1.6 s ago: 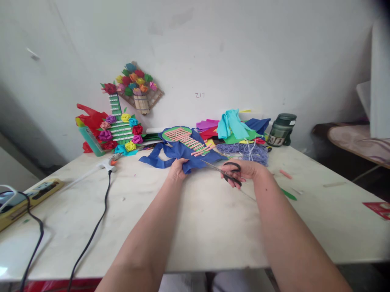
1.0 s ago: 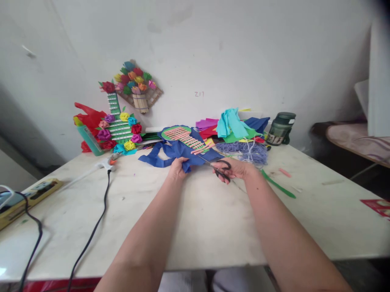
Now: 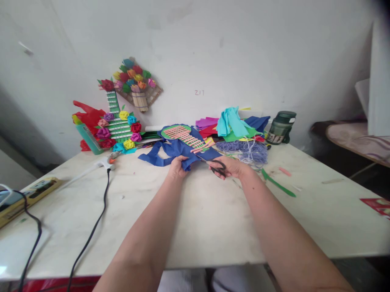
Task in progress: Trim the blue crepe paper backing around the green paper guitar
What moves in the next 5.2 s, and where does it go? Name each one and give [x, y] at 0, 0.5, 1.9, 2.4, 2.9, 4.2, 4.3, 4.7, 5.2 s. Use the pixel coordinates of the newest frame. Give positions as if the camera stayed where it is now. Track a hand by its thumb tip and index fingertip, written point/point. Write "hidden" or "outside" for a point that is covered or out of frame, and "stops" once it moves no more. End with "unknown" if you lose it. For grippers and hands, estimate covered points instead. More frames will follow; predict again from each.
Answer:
black-handled scissors: [214, 166] [212, 166] [209, 167] [210, 168] [208, 167] [203, 167] [201, 167] stops
right hand: [207, 163]/[211, 170] [205, 160]/[209, 170] [203, 159]/[206, 170] [204, 161]/[206, 171] [200, 159]/[204, 169] [195, 160]/[198, 168] [194, 159]/[198, 168] [191, 163]/[197, 168] [188, 160]/[195, 168]

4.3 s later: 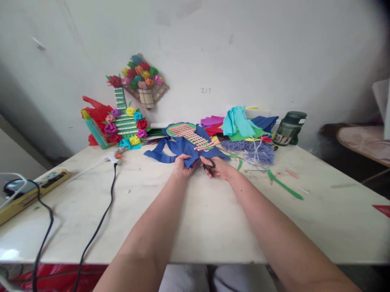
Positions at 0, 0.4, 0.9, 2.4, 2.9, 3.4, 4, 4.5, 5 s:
black-handled scissors: [207, 165] [206, 164] [204, 165] [198, 164] [197, 164] [202, 168] [199, 156] [202, 163] [199, 159]
left hand: [190, 157]/[195, 148] [190, 158]/[194, 148] [192, 160]/[196, 153] [184, 157]/[188, 155] [186, 157]/[189, 156] [184, 156]/[186, 155] [181, 156]/[178, 155] [179, 156]/[176, 154] unknown
right hand: [199, 157]/[203, 166] [196, 161]/[202, 166] [194, 157]/[200, 166] [187, 159]/[190, 157] [185, 159]/[190, 161] [190, 159]/[195, 166] [193, 147]/[195, 159] [197, 154]/[197, 166] [190, 151]/[196, 162]

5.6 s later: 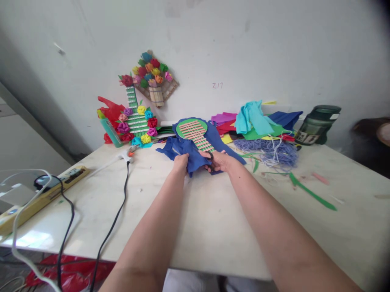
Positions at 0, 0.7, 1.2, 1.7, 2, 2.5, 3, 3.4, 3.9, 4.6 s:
black-handled scissors: [208, 159] [209, 159] [207, 156] [206, 155] [209, 158] [212, 162] [210, 158] [207, 156] [205, 159] [202, 153]
blue crepe paper offcut: [185, 151] [185, 151] [185, 151] [185, 151] [187, 154] [192, 164] stops
left hand: [189, 154]/[190, 153] [189, 154]/[190, 153] [188, 154]/[190, 153] [188, 153]/[188, 152] [189, 154]/[189, 153] [190, 152]/[183, 151] [189, 155]/[185, 160] [186, 156]/[185, 160] [185, 156]/[183, 159] [188, 156]/[187, 161]
right hand: [198, 149]/[203, 160] [196, 152]/[203, 159] [195, 147]/[200, 158] [192, 149]/[201, 158] [194, 153]/[202, 158] [199, 164]/[209, 162] [197, 156]/[205, 164] [194, 153]/[199, 160] [193, 157]/[199, 161] [190, 151]/[193, 157]

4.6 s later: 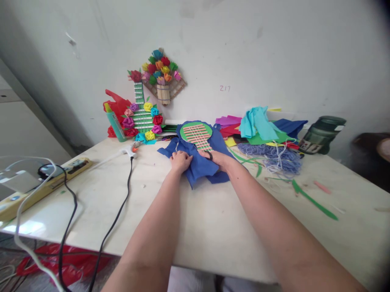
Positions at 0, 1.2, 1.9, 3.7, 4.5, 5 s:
black-handled scissors: [208, 154] [205, 153] [203, 150] [201, 152] stops
right hand: [196, 151]/[198, 157] [194, 149]/[195, 155] [192, 147]/[194, 155] [189, 147]/[198, 153] stops

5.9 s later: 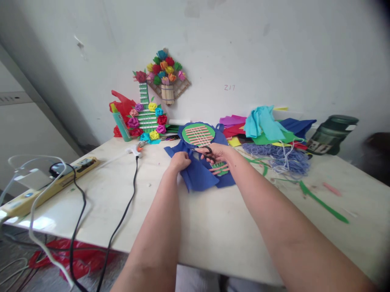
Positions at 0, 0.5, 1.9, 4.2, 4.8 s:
black-handled scissors: [205, 152] [242, 143] hidden [263, 164] [263, 164]
blue crepe paper offcut: [194, 168] [192, 150] [250, 157] [317, 159] [317, 159]
left hand: [188, 161]/[189, 162] [176, 141]/[175, 143] [259, 149]/[250, 134] unknown
right hand: [194, 147]/[201, 155] [233, 145]/[238, 148] [255, 141]/[255, 138] [280, 147]/[276, 143] [226, 160]/[225, 157]

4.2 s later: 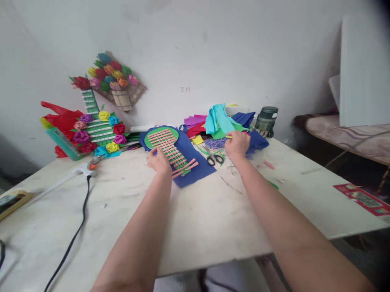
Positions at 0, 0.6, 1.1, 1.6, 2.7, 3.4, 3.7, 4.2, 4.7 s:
black-handled scissors: [213, 157] [213, 157] [213, 157] [213, 157] [209, 156] [201, 150] [187, 162] [177, 175] [175, 171]
green paper guitar with blue backing: hidden [169, 147] [168, 148] [167, 149] [156, 136] [131, 136] [115, 138] [104, 151] [114, 150]
right hand: [230, 140]/[227, 137] [189, 160]/[189, 158] [189, 162]/[188, 157] [187, 165]/[186, 159] [214, 158]/[212, 158] [195, 146]/[199, 148] [183, 153]/[188, 159] [174, 165]/[180, 172] [171, 162]/[178, 168]

